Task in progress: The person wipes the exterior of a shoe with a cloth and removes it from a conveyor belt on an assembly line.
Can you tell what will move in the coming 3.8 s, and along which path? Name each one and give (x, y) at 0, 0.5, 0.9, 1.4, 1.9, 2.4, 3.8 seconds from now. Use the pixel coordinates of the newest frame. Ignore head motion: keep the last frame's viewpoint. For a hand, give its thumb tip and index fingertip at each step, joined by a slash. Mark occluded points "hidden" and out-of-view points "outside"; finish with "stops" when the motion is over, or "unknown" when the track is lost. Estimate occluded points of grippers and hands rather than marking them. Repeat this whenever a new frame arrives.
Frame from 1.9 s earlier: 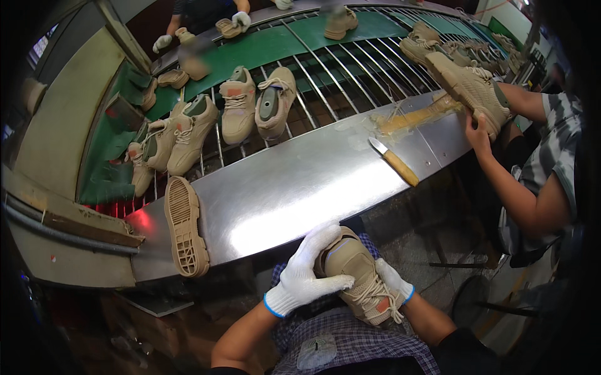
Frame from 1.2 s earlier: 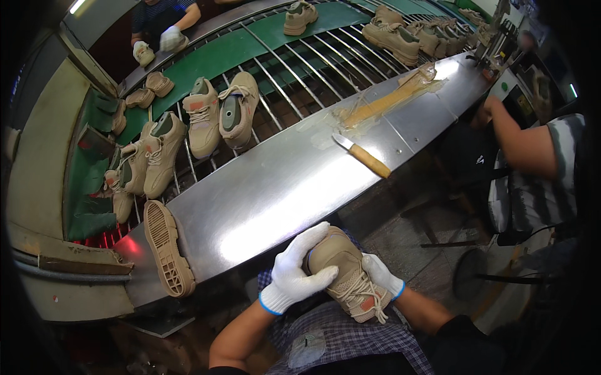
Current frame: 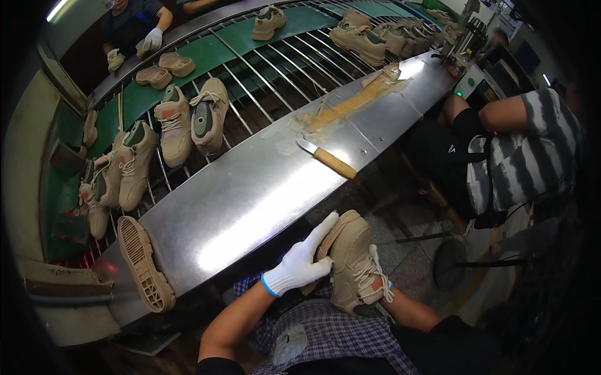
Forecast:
beige sneaker with sole: (352, 262) (354, 267) (349, 268) (264, 309) (261, 298) (262, 294) (259, 303)
left hand: (329, 262)/(330, 216) (331, 276)/(327, 230) (328, 282)/(308, 235) (243, 274)/(232, 228) (247, 283)/(236, 239) (242, 274)/(233, 236) (235, 238)/(234, 245)
right hand: (368, 241)/(335, 246) (369, 247)/(342, 248) (363, 244)/(334, 247) (306, 329)/(288, 306) (264, 264)/(245, 247) (244, 248)/(232, 229) (268, 260)/(249, 237)

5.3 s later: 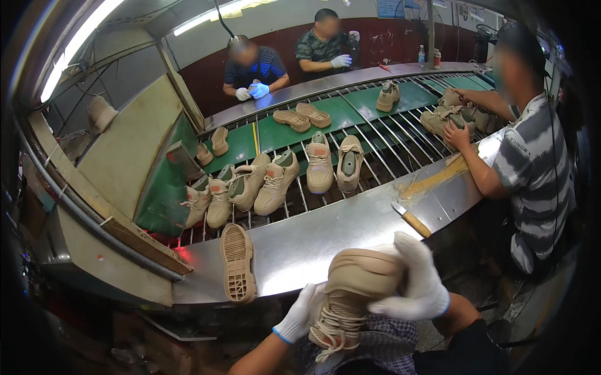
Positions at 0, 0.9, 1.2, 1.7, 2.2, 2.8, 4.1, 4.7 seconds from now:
beige sneaker with sole: (355, 295) (361, 314) (367, 315) (379, 288) (355, 300) (346, 299) (333, 254) (313, 247)
left hand: (313, 277)/(333, 275) (353, 319)/(344, 284) (349, 274)/(348, 279) (391, 323)/(371, 299) (363, 334)/(352, 308) (351, 334)/(338, 308) (322, 282)/(296, 221) (313, 285)/(296, 285)
right hand: (374, 306)/(387, 239) (414, 307)/(406, 304) (395, 324)/(393, 324) (397, 321)/(395, 287) (365, 340)/(368, 305) (353, 331)/(356, 299) (343, 265)/(336, 244) (403, 206)/(397, 199)

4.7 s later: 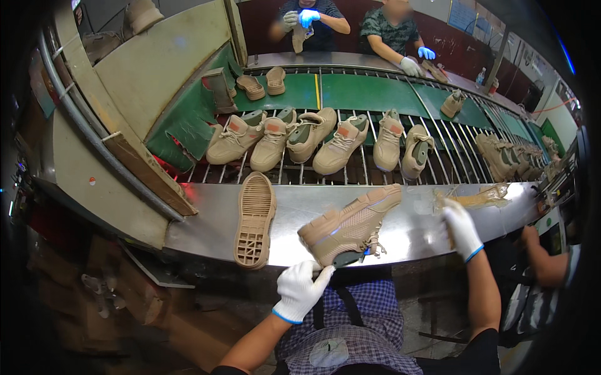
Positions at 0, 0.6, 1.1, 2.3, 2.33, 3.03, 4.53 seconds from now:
beige sneaker with sole: (350, 228) (364, 217) (362, 221) (352, 234) (352, 234) (349, 215) (337, 212)
wooden-handled knife: (449, 225) (345, 252) (385, 200) (389, 231) (387, 235) (341, 240) (438, 219)
left hand: (336, 270)/(318, 264) (353, 247)/(333, 211) (350, 250)/(343, 201) (334, 248)/(330, 210) (337, 247)/(334, 209) (333, 230)/(331, 203) (343, 244)/(347, 211)
right hand: (445, 216)/(439, 207) (347, 257)/(361, 249) (376, 218)/(390, 213) (384, 243)/(391, 233) (383, 246)/(390, 236) (330, 255)/(341, 244) (371, 211)/(374, 197)

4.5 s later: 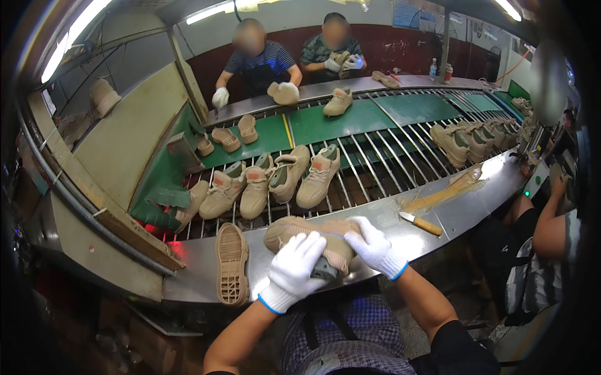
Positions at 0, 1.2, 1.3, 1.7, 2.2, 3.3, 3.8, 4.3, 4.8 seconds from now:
beige sneaker with sole: (317, 244) (396, 160) stops
beige laced sneaker upper: (318, 176) (331, 184) (341, 195) (375, 310) (370, 304) (355, 325) (364, 323) (327, 330) (346, 337)
tan rubber sole: (232, 263) (232, 263) (232, 263) (232, 263) (299, 287) (335, 295) (344, 296) (306, 299) (308, 314)
left hand: (328, 272)/(323, 243) (324, 198)/(320, 203) (327, 212)/(327, 214) (250, 232)/(235, 211) (297, 253)/(301, 243) (344, 320)/(339, 282) (360, 311)/(359, 279) (317, 314)/(326, 282) (327, 340)/(315, 305)
right hand: (348, 236)/(349, 222) (365, 229)/(355, 232) (374, 228)/(351, 241) (392, 282)/(354, 298) (386, 283)/(357, 292) (365, 315)/(348, 324) (379, 311)/(354, 316) (343, 318)/(331, 320) (340, 313)/(337, 274)

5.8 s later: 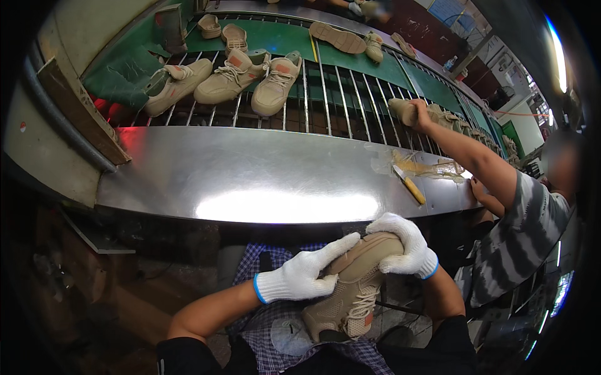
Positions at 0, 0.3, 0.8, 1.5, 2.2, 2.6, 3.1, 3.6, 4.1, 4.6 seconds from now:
beige laced sneaker upper: (349, 292) (362, 288) (308, 276) (307, 268) (303, 273) (301, 276) (300, 276) (296, 266) (291, 283) (276, 286)
tan rubber sole: (346, 259) (355, 253) (326, 238) (323, 232) (329, 247) (324, 234) (323, 236) (322, 237) (318, 250) (297, 253)
wooden-handled knife: (409, 185) (409, 185) (409, 185) (409, 185) (409, 185) (409, 185) (409, 185) (409, 185) (409, 185) (349, 245)
left hand: (331, 277)/(351, 232) (339, 305)/(334, 237) (301, 240)/(303, 207) (305, 238)/(306, 208) (312, 221)/(313, 209) (321, 209)/(313, 213) (320, 206)/(304, 212) (291, 189)/(296, 190) (280, 259)/(296, 205) (252, 266)/(272, 221)
right hand: (375, 274)/(370, 229) (398, 254)/(373, 215) (335, 273)/(341, 234) (322, 224)/(327, 203) (317, 279)/(337, 233) (328, 245)/(330, 218) (321, 260)/(317, 220) (327, 246)/(328, 220) (356, 197)/(354, 187) (336, 263)/(332, 246)

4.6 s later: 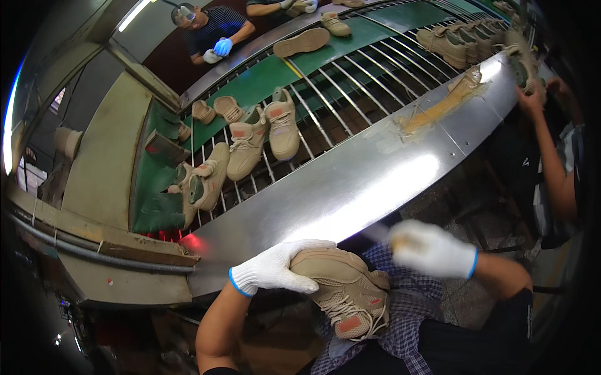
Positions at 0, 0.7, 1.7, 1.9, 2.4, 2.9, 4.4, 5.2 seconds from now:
beige laced sneaker upper: (347, 298) (357, 287) (342, 302) (336, 290) (337, 294) (337, 295) (362, 257) (346, 258)
tan rubber sole: (355, 264) (362, 246) (348, 271) (335, 254) (322, 250) (323, 248) (381, 280) (361, 284)
wooden-handled knife: (393, 239) (387, 263) (370, 163) (370, 163) (370, 163) (370, 163) hidden hidden
left hand: (318, 292)/(328, 248) (339, 276)/(351, 234) (304, 286)/(323, 248) (305, 256)/(304, 235) (298, 240)/(308, 234) (288, 247)/(312, 234) (357, 237)/(351, 224) (369, 295)/(344, 278)
right hand: (397, 254)/(388, 240) (379, 270)/(377, 273) (346, 214)/(346, 195) (332, 247)/(326, 248) (322, 255)/(340, 254) (318, 290)/(309, 228) (385, 302)/(379, 267) (365, 301)/(359, 265)

